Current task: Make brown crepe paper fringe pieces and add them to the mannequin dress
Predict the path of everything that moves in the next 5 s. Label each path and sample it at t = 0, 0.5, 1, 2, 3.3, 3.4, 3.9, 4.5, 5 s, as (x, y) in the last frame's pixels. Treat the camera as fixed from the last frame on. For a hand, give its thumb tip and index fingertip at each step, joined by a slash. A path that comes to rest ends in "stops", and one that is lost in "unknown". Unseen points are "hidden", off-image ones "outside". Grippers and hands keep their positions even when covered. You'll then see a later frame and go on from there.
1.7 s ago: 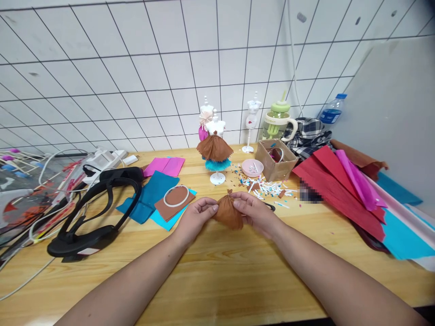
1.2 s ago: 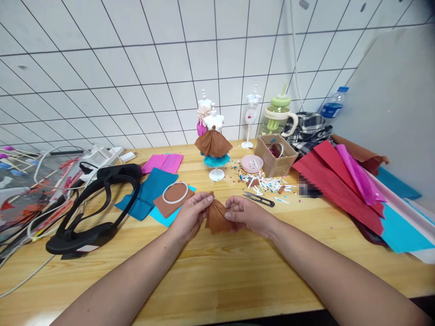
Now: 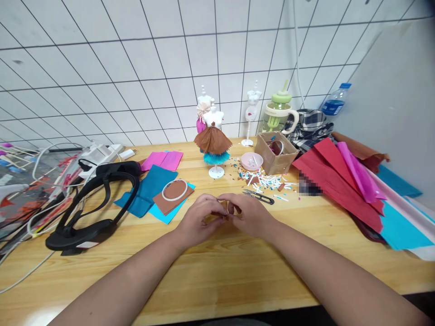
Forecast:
thin white tape roll: (175, 189) (175, 189) (176, 190) (213, 199) (180, 178) (178, 181) (179, 190) stops
left hand: (225, 219)/(227, 217) (215, 227)/(232, 205) (179, 197)/(177, 197) (221, 217)/(222, 215) (189, 185)/(188, 189) (190, 187)/(186, 191) (224, 210)/(224, 215) (225, 212)/(223, 215) (223, 217)/(224, 222)
right hand: (230, 213)/(218, 199) (237, 208)/(227, 200) (234, 205)/(228, 203) (226, 209)/(228, 205) (236, 196)/(236, 200) (238, 194)/(238, 196) (230, 205)/(231, 208) (229, 207)/(231, 210) (231, 203)/(230, 208)

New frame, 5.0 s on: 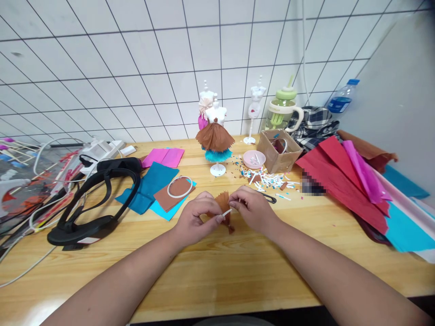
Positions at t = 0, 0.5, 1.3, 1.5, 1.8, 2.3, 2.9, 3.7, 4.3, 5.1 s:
short white tape strip: (227, 212) (224, 195) (224, 206) (225, 205) (221, 204) (222, 201) (222, 205) (249, 183) hidden hidden
left hand: (224, 216)/(225, 221) (221, 204)/(227, 201) (223, 209)/(225, 211) (223, 208)/(224, 210) (221, 206)/(222, 209) (219, 205)/(223, 208) (219, 208)/(221, 212) (220, 209)/(223, 211) (219, 207)/(222, 209) (222, 210)/(227, 208)
right hand: (232, 202)/(231, 206) (230, 204)/(226, 201) (230, 207)/(228, 208) (228, 207)/(226, 207) (227, 208)/(222, 207) (227, 207)/(222, 205) (228, 209)/(223, 207) (256, 183)/(253, 190) (258, 175)/(254, 170) (230, 205)/(229, 209)

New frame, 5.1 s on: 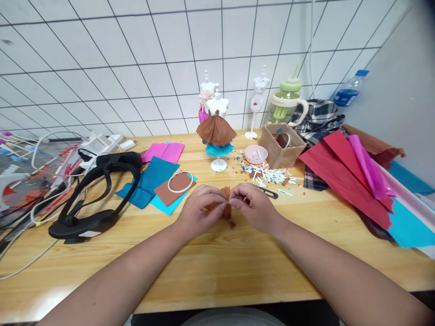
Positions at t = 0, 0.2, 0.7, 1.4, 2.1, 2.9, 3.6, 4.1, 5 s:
pleated brown crepe paper fringe piece: (225, 207) (223, 206) (223, 194) (226, 195) (229, 206) (227, 208) (229, 208) (230, 206) (230, 200)
left hand: (223, 205)/(228, 203) (225, 217)/(229, 207) (219, 200)/(224, 198) (218, 204)/(225, 203) (223, 212)/(226, 209) (226, 205)/(225, 202) (224, 201)/(226, 204) (223, 198)/(222, 209) (216, 188)/(216, 193)
right hand: (231, 200)/(231, 204) (240, 188)/(234, 190) (237, 209)/(228, 183) (227, 217)/(231, 208) (228, 212)/(230, 210) (232, 194)/(233, 194) (230, 196)/(232, 195) (231, 195)/(235, 196) (234, 188)/(237, 191)

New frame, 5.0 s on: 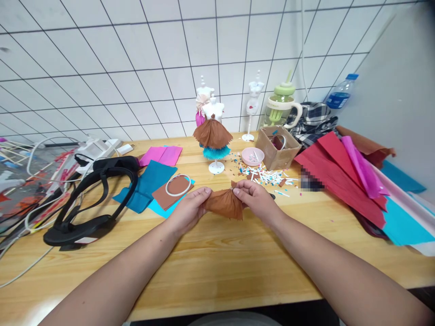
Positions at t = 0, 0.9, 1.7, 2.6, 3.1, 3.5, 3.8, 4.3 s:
pleated brown crepe paper fringe piece: (227, 203) (230, 204) (228, 212) (237, 194) (241, 150) (234, 154) (234, 154) (239, 149)
small mannequin with brown and blue dress: (213, 135) (213, 135) (213, 135) (210, 142) (227, 156) (227, 154) (228, 154) (233, 152)
left hand: (213, 190)/(214, 196) (217, 200)/(217, 202) (220, 204)/(220, 207) (217, 162)/(214, 164) (219, 192)/(222, 194) (222, 193)/(225, 197) (224, 194)/(224, 201) (226, 196)/(227, 200)
right hand: (231, 190)/(234, 193) (232, 191)/(235, 192) (228, 196)/(230, 199) (249, 176)/(243, 178) (251, 127)/(247, 132) (245, 131)/(245, 137) (244, 134)/(243, 137) (250, 130)/(248, 132)

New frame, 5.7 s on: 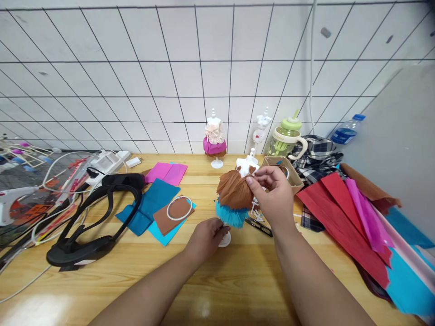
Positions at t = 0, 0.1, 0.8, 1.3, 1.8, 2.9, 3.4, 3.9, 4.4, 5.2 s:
pleated brown crepe paper fringe piece: (239, 194) (239, 194) (243, 200) (227, 182) (233, 183) (226, 174) (214, 182) (213, 180) stops
small mannequin with brown and blue dress: (236, 192) (236, 192) (240, 197) (227, 188) (233, 189) (221, 176) (217, 179) (218, 177) stops
brown crepe paper sheet: (173, 216) (173, 216) (173, 216) (173, 216) (173, 216) (173, 216) (173, 216) (173, 216) (186, 210) (198, 230)
light blue folded paper sheet: (164, 236) (164, 236) (164, 236) (164, 236) (164, 236) (164, 236) (164, 236) (164, 236) (182, 235) (193, 252)
left hand: (227, 228)/(225, 235) (227, 228)/(226, 233) (228, 230)/(229, 235) (227, 226)/(225, 235) (230, 230)/(227, 239) (218, 204)/(220, 208) (216, 197)/(220, 192) unknown
right hand: (249, 178)/(256, 175) (250, 177)/(257, 175) (255, 177)/(257, 162) (245, 182)/(244, 180) (246, 186)/(251, 184) (233, 228)/(224, 213) (244, 223)/(233, 219) (246, 221)/(236, 217) (242, 223)/(233, 220) (215, 249)/(208, 229)

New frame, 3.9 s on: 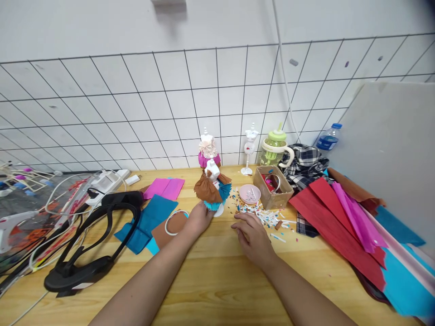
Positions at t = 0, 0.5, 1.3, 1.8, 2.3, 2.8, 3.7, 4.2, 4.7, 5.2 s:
thin white tape roll: (177, 223) (183, 224) (180, 226) (162, 230) (154, 230) stops
brown crepe paper sheet: (168, 231) (184, 224) (195, 248) (217, 244) (216, 253) (217, 257) (216, 264) (219, 289) (207, 277) (202, 285)
light blue folded paper sheet: (153, 246) (178, 252) (190, 273) (193, 235) (186, 219) stops
right hand: (242, 231)/(233, 228) (239, 234)/(230, 231) (214, 262)/(206, 242) (229, 243)/(229, 242) (212, 257)/(216, 255) (216, 258)/(218, 262) (240, 235)/(237, 234) (237, 235)/(229, 238) (261, 231)/(267, 230) (257, 238)/(261, 239)

